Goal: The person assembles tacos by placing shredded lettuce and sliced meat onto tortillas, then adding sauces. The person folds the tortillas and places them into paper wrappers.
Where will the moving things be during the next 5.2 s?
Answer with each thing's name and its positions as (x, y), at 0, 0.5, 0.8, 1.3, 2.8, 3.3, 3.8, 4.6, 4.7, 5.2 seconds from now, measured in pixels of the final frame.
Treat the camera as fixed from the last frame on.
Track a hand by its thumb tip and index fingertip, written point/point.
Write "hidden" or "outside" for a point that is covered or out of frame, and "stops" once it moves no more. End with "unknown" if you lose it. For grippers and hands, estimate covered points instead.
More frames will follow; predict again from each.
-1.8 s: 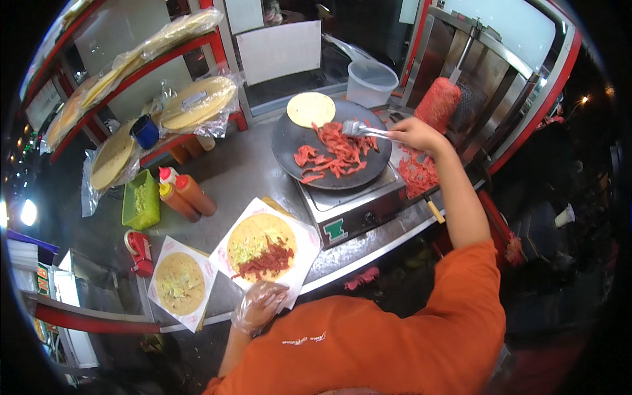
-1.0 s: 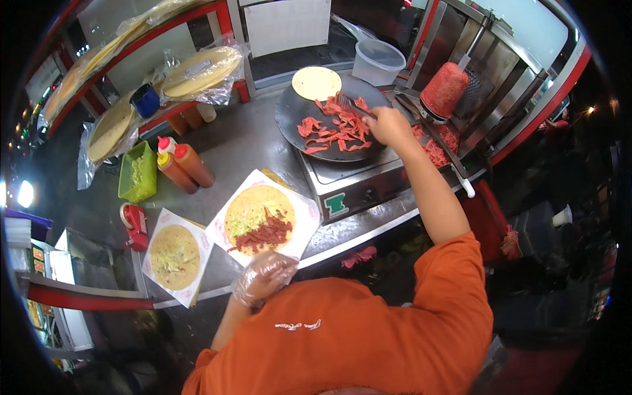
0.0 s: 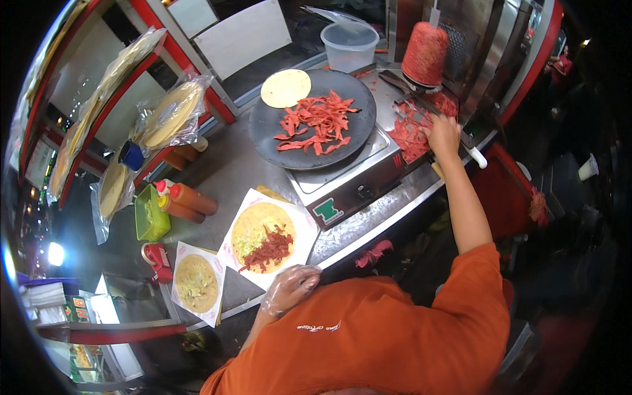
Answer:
metal tongs: (421, 109) hidden hidden hidden (422, 124) stops
yellow-capped sauce bottle: (181, 209) (181, 209) (181, 209) (181, 209) (181, 209) (178, 212) (154, 214) (159, 214) (160, 217) (274, 261)
left hand: (317, 281)/(318, 274) (347, 265)/(345, 262) (341, 268)/(340, 265) (336, 269)/(337, 266) (164, 220)/(151, 217) (174, 203)/(157, 197) (153, 198)/(144, 196) (154, 203)/(150, 202) (153, 208)/(150, 209) (268, 293)/(253, 276)
right hand: (420, 125)/(429, 116) (356, 206)/(361, 196) (361, 201)/(362, 198) (360, 200)/(359, 195) (370, 199)/(366, 190) (366, 199)/(363, 191) (360, 204)/(355, 192) (353, 203)/(354, 191) (356, 204)/(365, 186) (280, 237)/(265, 233)

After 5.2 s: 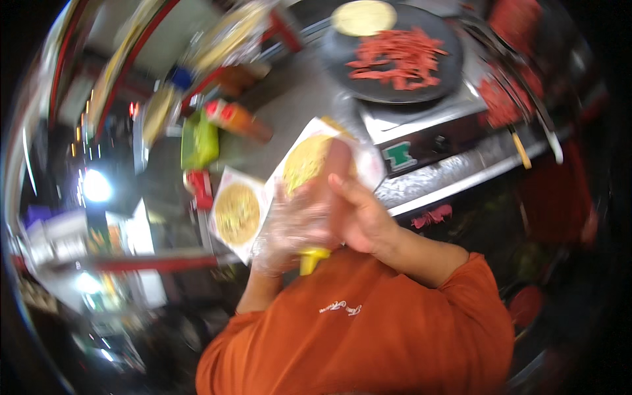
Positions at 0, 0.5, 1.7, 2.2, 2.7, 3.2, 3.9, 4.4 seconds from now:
yellow-capped sauce bottle: (328, 202) (320, 135) (225, 153) stops
red-capped orange sauce bottle: (244, 122) (244, 122) (315, 131) (321, 135) (354, 122) (255, 211) (206, 160) (206, 160)
white mayonnaise bottle: (215, 111) (215, 111) (215, 111) (215, 111) (215, 111) (215, 111) (241, 165) (340, 113)
left hand: (313, 238)/(302, 216) (334, 251)/(342, 236) (295, 216)/(277, 195) (296, 205)/(294, 204) (322, 208)/(333, 211) (238, 183)/(244, 167) (274, 191)/(255, 178) (307, 273)/(319, 259)
right hand: (343, 175)/(324, 168) (301, 148)/(309, 129) (306, 150)/(314, 130) (312, 149)/(325, 120) (337, 142)/(347, 120) (272, 215)/(254, 167) (271, 160)/(259, 150) (323, 132)/(331, 112)

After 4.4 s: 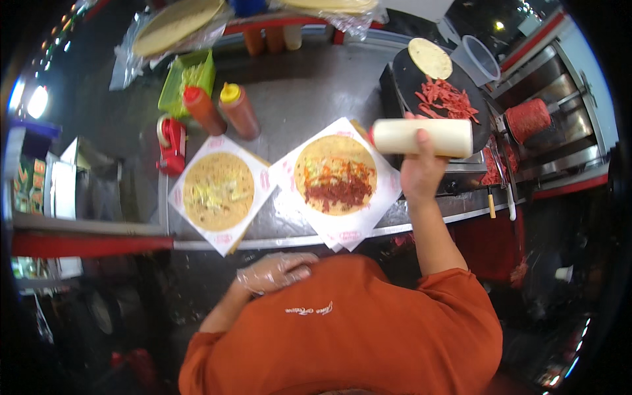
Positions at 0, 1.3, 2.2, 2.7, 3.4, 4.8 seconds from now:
metal tongs: (499, 160) (499, 160) (499, 160) (499, 160) (499, 160) (482, 89)
white mayonnaise bottle: (421, 137) (395, 146) (391, 146) (400, 136) (377, 156) (303, 91)
left hand: (310, 277)/(314, 262) (308, 212)/(301, 202) (305, 202)/(305, 192) (302, 241)/(302, 229) (341, 234)/(350, 232) (394, 205)/(388, 182)
right hand: (392, 144)/(398, 128) (395, 133)/(401, 126) (384, 131)/(393, 122) (389, 130)/(399, 122) (367, 152)/(375, 140) (477, 89)/(474, 96)

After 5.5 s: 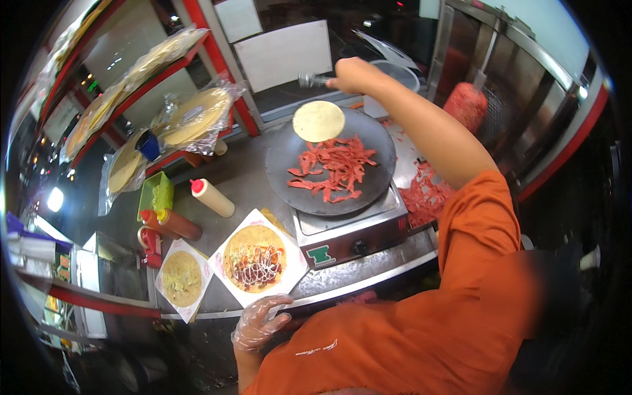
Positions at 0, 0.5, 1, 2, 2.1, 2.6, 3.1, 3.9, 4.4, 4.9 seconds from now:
metal tongs: (320, 81) (412, 131) (394, 145) (414, 146) (414, 153) (415, 138) (363, 143) (373, 180) (345, 137) (364, 154)
pile of red meat strips: (334, 168) (334, 168) (334, 168) (334, 168) (334, 168) (334, 168) (334, 168) (334, 168) (330, 153) (329, 167)
left hand: (290, 317)/(285, 301) (300, 291)/(300, 281) (305, 303)/(298, 289) (192, 289)/(198, 287) (190, 288)/(196, 284) (205, 281)/(209, 278) (217, 281)/(217, 278) (233, 263)/(229, 260) (226, 267)/(224, 262) (224, 266)/(226, 265)
right hand: (335, 86)/(346, 86) (399, 139)/(399, 139) (381, 154)/(380, 148) (416, 165)/(417, 154) (413, 170)/(412, 160) (409, 148)/(408, 147) (391, 160)/(385, 145) (430, 187)/(420, 162) (374, 147)/(365, 136) (392, 163)/(393, 153)

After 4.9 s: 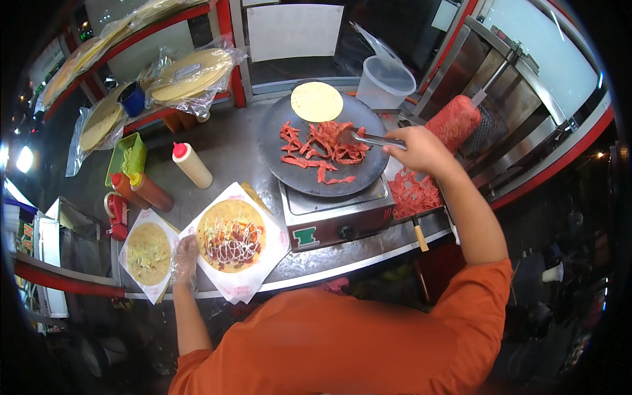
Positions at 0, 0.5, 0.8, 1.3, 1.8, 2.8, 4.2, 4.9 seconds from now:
metal tongs: (373, 140) (320, 115) (387, 143) (323, 114) (367, 149) (345, 149) (363, 111) (414, 163)
left hand: (193, 242)/(195, 240) (210, 250)/(208, 246) (204, 251)/(212, 245) (207, 255)/(210, 244) (206, 255)/(209, 244) (206, 253)/(210, 244) (204, 253)/(206, 247) (211, 251)/(213, 241)
right hand: (389, 154)/(389, 145) (337, 125)/(344, 133) (385, 178)/(374, 161) (343, 131)/(342, 128) (380, 165)/(378, 154) (368, 150)/(370, 164) (376, 110)/(383, 122) (421, 163)/(426, 158)

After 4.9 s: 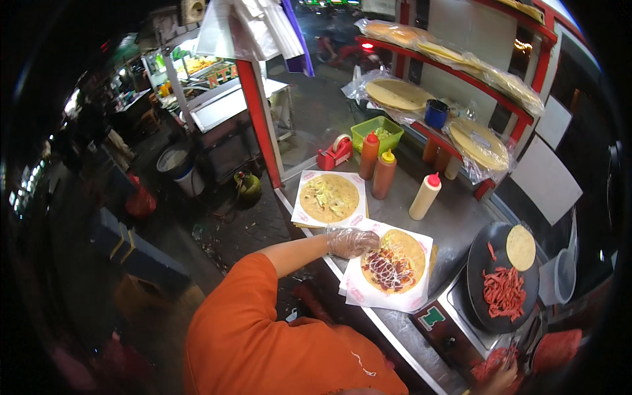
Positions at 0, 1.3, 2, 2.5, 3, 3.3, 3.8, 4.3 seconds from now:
left hand: (365, 251)/(377, 248) (373, 267)/(380, 259) stops
right hand: (513, 359)/(518, 360) (438, 235)/(452, 231) (436, 238)/(444, 242) (435, 240)/(444, 240) (437, 238)/(443, 241) stops

